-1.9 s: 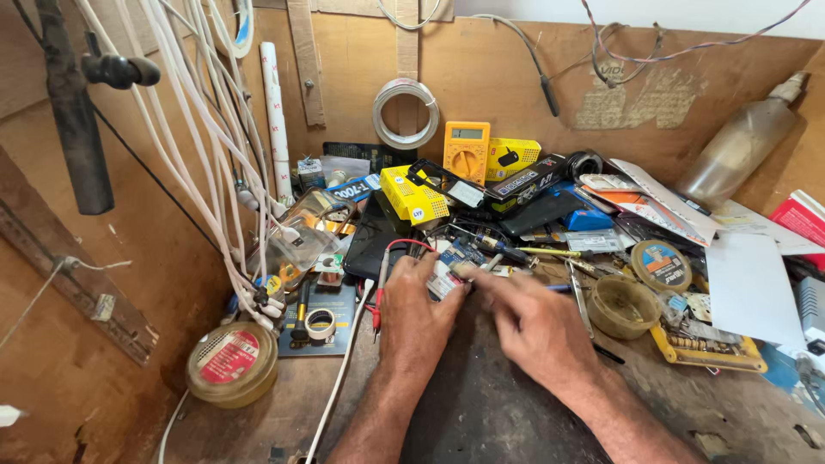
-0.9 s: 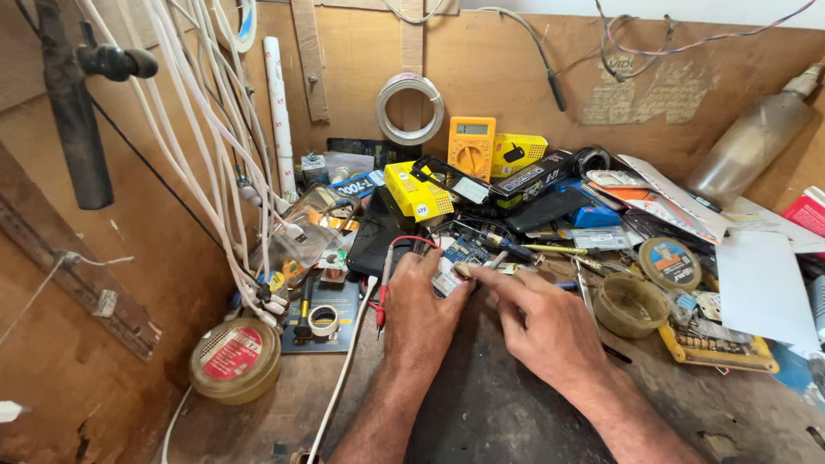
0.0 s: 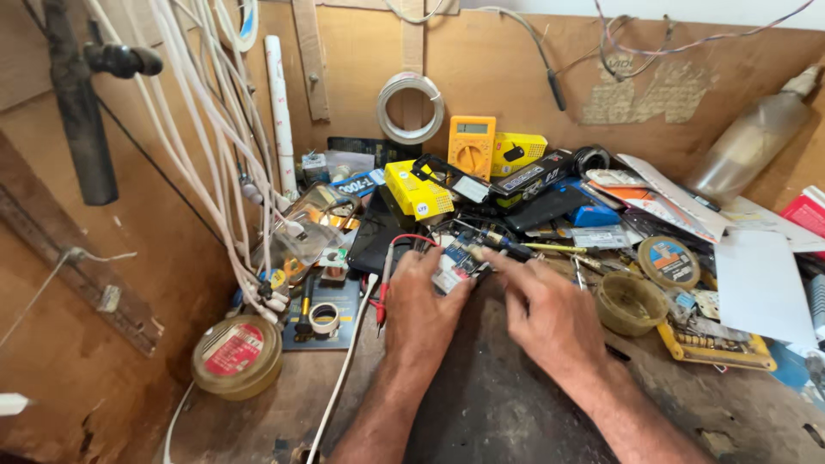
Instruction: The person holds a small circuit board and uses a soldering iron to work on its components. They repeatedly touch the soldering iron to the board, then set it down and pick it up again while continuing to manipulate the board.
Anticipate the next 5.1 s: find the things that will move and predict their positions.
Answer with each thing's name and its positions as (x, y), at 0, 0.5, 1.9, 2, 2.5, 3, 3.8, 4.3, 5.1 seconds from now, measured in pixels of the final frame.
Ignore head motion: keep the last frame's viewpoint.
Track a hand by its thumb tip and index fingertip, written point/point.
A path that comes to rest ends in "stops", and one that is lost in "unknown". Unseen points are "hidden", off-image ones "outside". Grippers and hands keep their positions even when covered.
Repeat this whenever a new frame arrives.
small cleaning brush: (513, 266) (505, 269) (529, 257) (512, 265) (503, 269) (510, 269) (497, 271) (520, 254) (510, 252)
right hand: (505, 287)/(483, 250) (498, 302)/(467, 264) (530, 282)/(512, 251) (511, 288)/(494, 254) (499, 300)/(478, 265) (514, 302)/(490, 269) (494, 304)/(461, 265) (518, 279)/(497, 244) (510, 271)/(492, 240)

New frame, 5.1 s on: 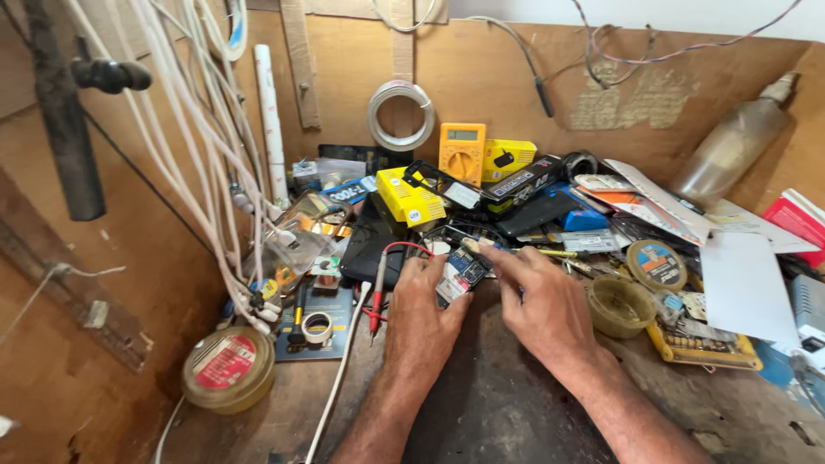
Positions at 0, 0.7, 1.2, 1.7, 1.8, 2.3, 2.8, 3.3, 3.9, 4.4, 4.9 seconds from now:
small blue circuit board: (459, 275) (457, 279) (457, 273) (442, 267) (444, 271) (444, 272) (445, 272) (444, 266) (441, 271) (445, 265) (472, 280)
small cleaning brush: (500, 256) (494, 260) (499, 258) (505, 259) (493, 272) (493, 270) (496, 267) (504, 260) (494, 271) (525, 257) (524, 274)
left hand: (467, 296)/(448, 259) (467, 300)/(452, 265) (467, 295)/(449, 257) (456, 287)/(429, 249) (457, 289)/(429, 250) (456, 289)/(433, 255) (458, 288)/(435, 252) (458, 288)/(429, 250) (454, 284)/(428, 247) (455, 286)/(428, 250) (476, 297)/(439, 253)
right hand: (501, 275)/(482, 245) (498, 284)/(471, 248) (505, 279)/(479, 245) (508, 281)/(489, 250) (491, 296)/(467, 264) (492, 297)/(465, 257) (492, 290)/(469, 257) (507, 283)/(485, 248) (492, 295)/(474, 265) (516, 278)/(534, 252) (513, 282)/(539, 257)

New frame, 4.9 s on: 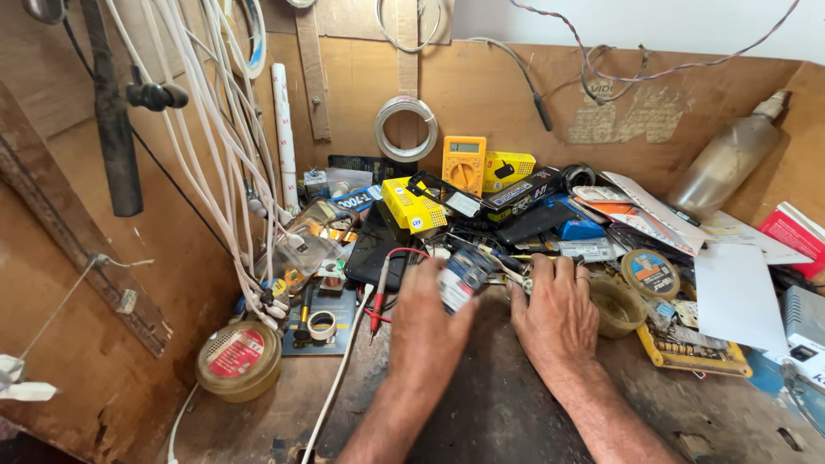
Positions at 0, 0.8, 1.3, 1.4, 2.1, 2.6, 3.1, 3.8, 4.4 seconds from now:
small blue circuit board: (462, 278) (465, 330) stops
small cleaning brush: (520, 280) (584, 337) stops
red multimeter probe: (379, 296) (407, 266) (427, 243) (484, 264) (520, 304) (513, 277) (480, 279) (431, 283) (438, 286)
black and gray multimeter probe: (474, 280) (474, 280) (474, 280) (473, 281) (472, 286) hidden hidden (440, 254) (469, 259)
left hand: (473, 300)/(439, 258) (408, 282)/(382, 269) (431, 237)/(409, 228) (480, 272)/(462, 263) (468, 245)/(464, 244) (470, 280)/(459, 273) (475, 284)/(481, 286) (414, 268)/(416, 259) (438, 272)/(439, 258)
right hand: (511, 288)/(536, 264) (516, 279)/(530, 261) (503, 273)/(503, 276) (501, 270)/(488, 298) (516, 272)/(516, 299) (507, 275)/(508, 286) (473, 307)/(474, 297) (511, 269)/(518, 255) (486, 241)/(472, 261)

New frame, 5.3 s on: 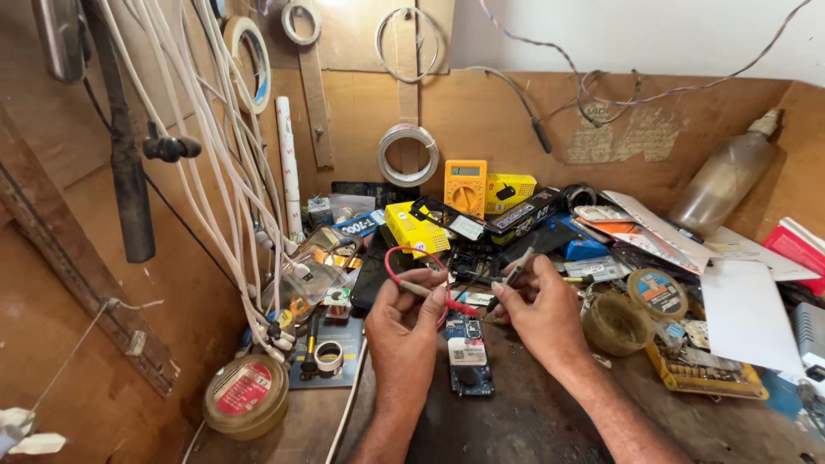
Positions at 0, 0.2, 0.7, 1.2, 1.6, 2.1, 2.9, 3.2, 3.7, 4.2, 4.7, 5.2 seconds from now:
black and gray multimeter probe: (514, 273) (528, 281) (532, 292) (528, 293) stops
left hand: (440, 287)/(431, 272) (420, 285)/(420, 286) (441, 297)/(418, 289) stops
right hand: (497, 286)/(510, 278) (513, 284)/(523, 278) (509, 298)/(510, 296) stops

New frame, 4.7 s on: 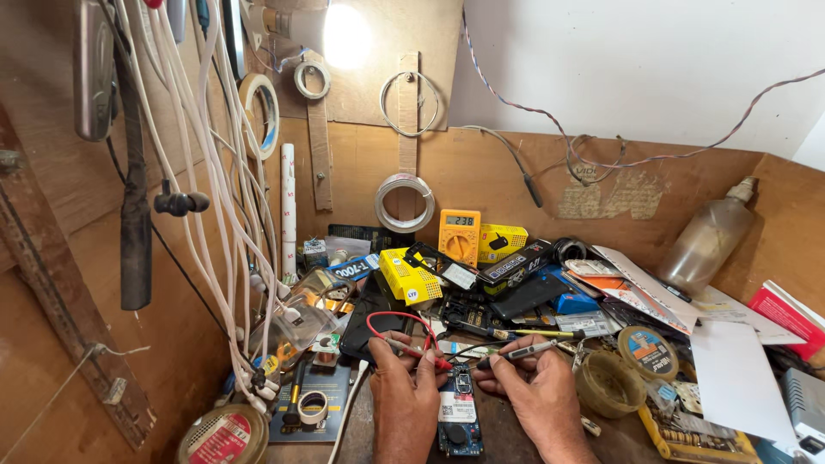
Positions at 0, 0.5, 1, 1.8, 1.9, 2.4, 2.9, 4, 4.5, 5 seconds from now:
black and gray multimeter probe: (521, 352) (521, 353) (521, 353) (519, 355) (519, 353) (521, 355) (521, 355) (515, 353) (515, 351) (539, 341)
left hand: (431, 351)/(409, 343) (431, 353)/(409, 345) (432, 351)/(409, 346) (431, 354)/(408, 346) (432, 353)/(409, 346) (431, 354)/(409, 348) (432, 354)/(408, 348) (441, 349)/(422, 342) (441, 350)/(424, 340) (428, 342)/(425, 317)
right hand: (497, 355)/(502, 357) (498, 356)/(502, 356) (497, 357)/(499, 356) (497, 358)/(500, 357) (496, 357)/(499, 356) (497, 358)/(500, 357) (497, 358)/(500, 358) (491, 360)/(494, 358) (491, 358)/(495, 356) (513, 346)/(523, 316)

